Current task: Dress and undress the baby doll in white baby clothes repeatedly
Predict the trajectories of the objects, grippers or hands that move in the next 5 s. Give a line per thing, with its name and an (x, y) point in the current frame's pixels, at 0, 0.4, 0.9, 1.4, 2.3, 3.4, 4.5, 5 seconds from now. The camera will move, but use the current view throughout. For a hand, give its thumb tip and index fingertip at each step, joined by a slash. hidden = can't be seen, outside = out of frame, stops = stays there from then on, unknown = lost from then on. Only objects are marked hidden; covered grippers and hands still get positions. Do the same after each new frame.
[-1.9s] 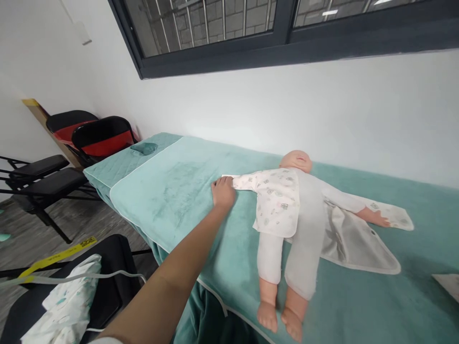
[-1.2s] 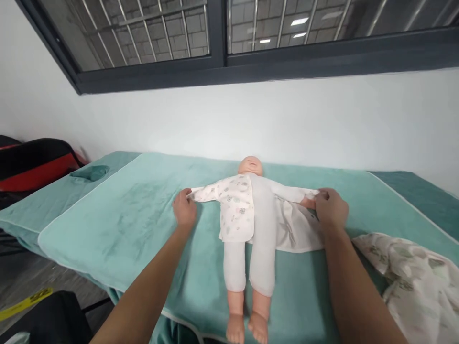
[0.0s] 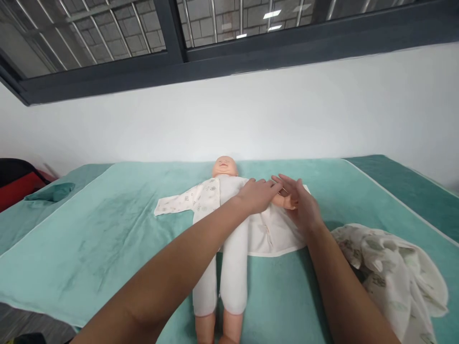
baby doll: (228, 239) (219, 238) (225, 240) (225, 238) hidden hidden hidden hidden
white printed baby jacket: (255, 225) (248, 221) (255, 214) (244, 214) (212, 213) hidden hidden hidden
white printed baby pants: (393, 277) (393, 277) (393, 277) (393, 277) (393, 277) (406, 276) (153, 278) outside
left hand: (267, 197)/(276, 193) (250, 184)/(257, 182) (258, 191)/(259, 183) (262, 195)/(260, 185) (209, 179)/(209, 179) (187, 238)/(189, 236) (11, 300)/(20, 289) unknown
right hand: (295, 179)/(279, 180) (273, 198)/(281, 205) (295, 180)/(295, 190) unknown

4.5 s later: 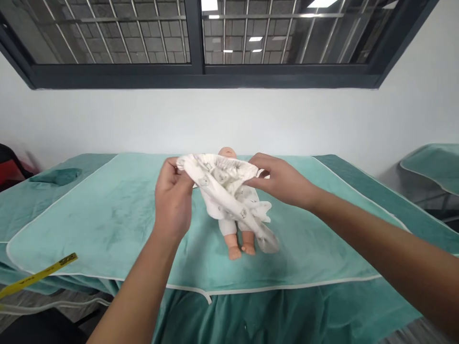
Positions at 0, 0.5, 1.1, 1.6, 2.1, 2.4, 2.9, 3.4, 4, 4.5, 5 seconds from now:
white printed baby pants: (226, 189) (246, 245) (243, 216) (238, 210) (238, 213) (238, 248) (238, 266) (238, 231) (234, 222) (236, 216) (237, 215)
left hand: (198, 169)/(193, 169) (241, 197)/(235, 202) (242, 192)/(234, 200) unknown
right hand: (245, 182)/(243, 177) (247, 150)/(247, 169) (250, 157)/(235, 168) (238, 180)/(226, 185) (237, 173)/(228, 176) (249, 233)/(236, 228) (256, 239)/(251, 239) (260, 202)/(258, 204) (250, 205)/(247, 192) (237, 191)/(240, 190) (236, 194)/(229, 191)

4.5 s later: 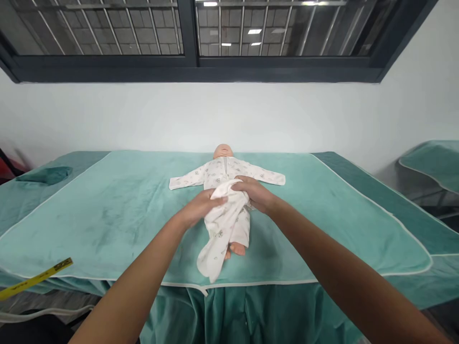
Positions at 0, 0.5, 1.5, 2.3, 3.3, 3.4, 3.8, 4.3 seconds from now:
white printed baby pants: (227, 220) (229, 219) (224, 249) (218, 238) (221, 232) (222, 232) (223, 228) (222, 224)
left hand: (230, 200)/(231, 195) (230, 206)/(230, 200) (211, 242)/(211, 236) (204, 218)/(202, 218) (203, 210)/(201, 205) (204, 207)/(203, 204) (204, 204)/(201, 205) (207, 199)/(207, 205)
right hand: (230, 191)/(234, 190) (230, 194)/(223, 191) (229, 223)/(225, 223) (225, 212)/(228, 216) (225, 222)/(226, 211) (225, 219)/(227, 211) (233, 200)/(228, 199) (225, 214)/(225, 207)

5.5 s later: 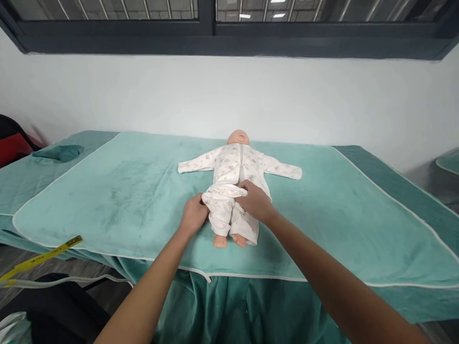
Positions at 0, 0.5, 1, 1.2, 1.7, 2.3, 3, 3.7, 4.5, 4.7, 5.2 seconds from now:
white printed baby pants: (231, 212) (234, 217) (234, 217) (234, 214) (234, 218) (235, 208) (238, 204) stops
left hand: (209, 210)/(213, 206) (236, 187)/(235, 178) (184, 181)/(182, 178) (212, 187)/(213, 187) (218, 196)/(219, 195) (215, 176)/(211, 179) (219, 158)/(220, 159) (224, 168)/(220, 171) (223, 155)/(218, 157) (222, 157)/(219, 156) (220, 171)/(223, 171)
right hand: (238, 198)/(239, 195) (241, 186)/(243, 181) (305, 189)/(307, 188) (264, 194)/(263, 193) (254, 209)/(257, 206) (255, 182)/(259, 186) (253, 160)/(256, 165) (255, 163)/(259, 168) (253, 154)/(256, 157) (255, 157)/(256, 157) (256, 169)/(256, 168)

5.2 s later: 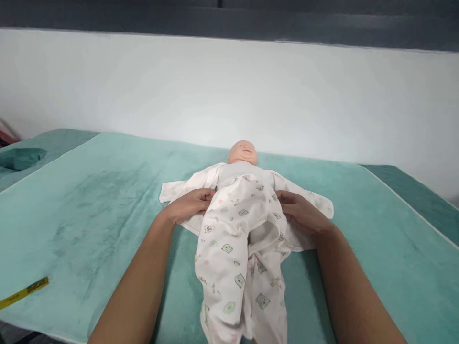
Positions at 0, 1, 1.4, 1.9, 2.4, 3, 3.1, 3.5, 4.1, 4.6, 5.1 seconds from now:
baby doll: (242, 224) (243, 223) (243, 223) (244, 223) (244, 219) (245, 213) (245, 214) (242, 216) stops
white printed baby pants: (240, 251) (244, 254) (245, 254) (247, 257) (242, 252) (245, 246) (244, 246) (239, 248) stops
left hand: (217, 208)/(222, 204) (216, 215)/(219, 204) (220, 215)/(226, 207) (220, 216)/(221, 212) (222, 208)/(229, 198) (225, 196)/(222, 194) (223, 196)/(219, 197) (220, 199)/(214, 194) (225, 202)/(221, 198) (219, 196)/(222, 183) (217, 190)/(225, 181)
right hand: (271, 208)/(269, 205) (273, 211)/(278, 212) (272, 204)/(283, 208) (272, 208)/(265, 207) (273, 217)/(269, 215) (266, 203)/(276, 201) (265, 203)/(275, 200) (265, 203)/(271, 199) (266, 200)/(265, 194) (269, 197)/(266, 191) (270, 186)/(265, 185)

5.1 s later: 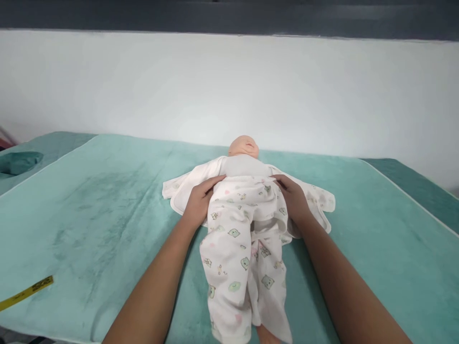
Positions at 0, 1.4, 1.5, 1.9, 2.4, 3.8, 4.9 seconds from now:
white printed baby pants: (245, 247) (243, 239) (243, 239) (244, 238) (245, 237) (247, 260) (249, 270)
left hand: (219, 189)/(227, 179) (220, 169)/(219, 177) (223, 168)/(220, 177) (222, 164)/(220, 171) (220, 166)/(226, 164) outside/(232, 338) outside
right hand: (272, 183)/(267, 182) (261, 170)/(265, 178) (261, 171)/(264, 177) (258, 165)/(264, 170) (260, 165)/(259, 164) outside outside

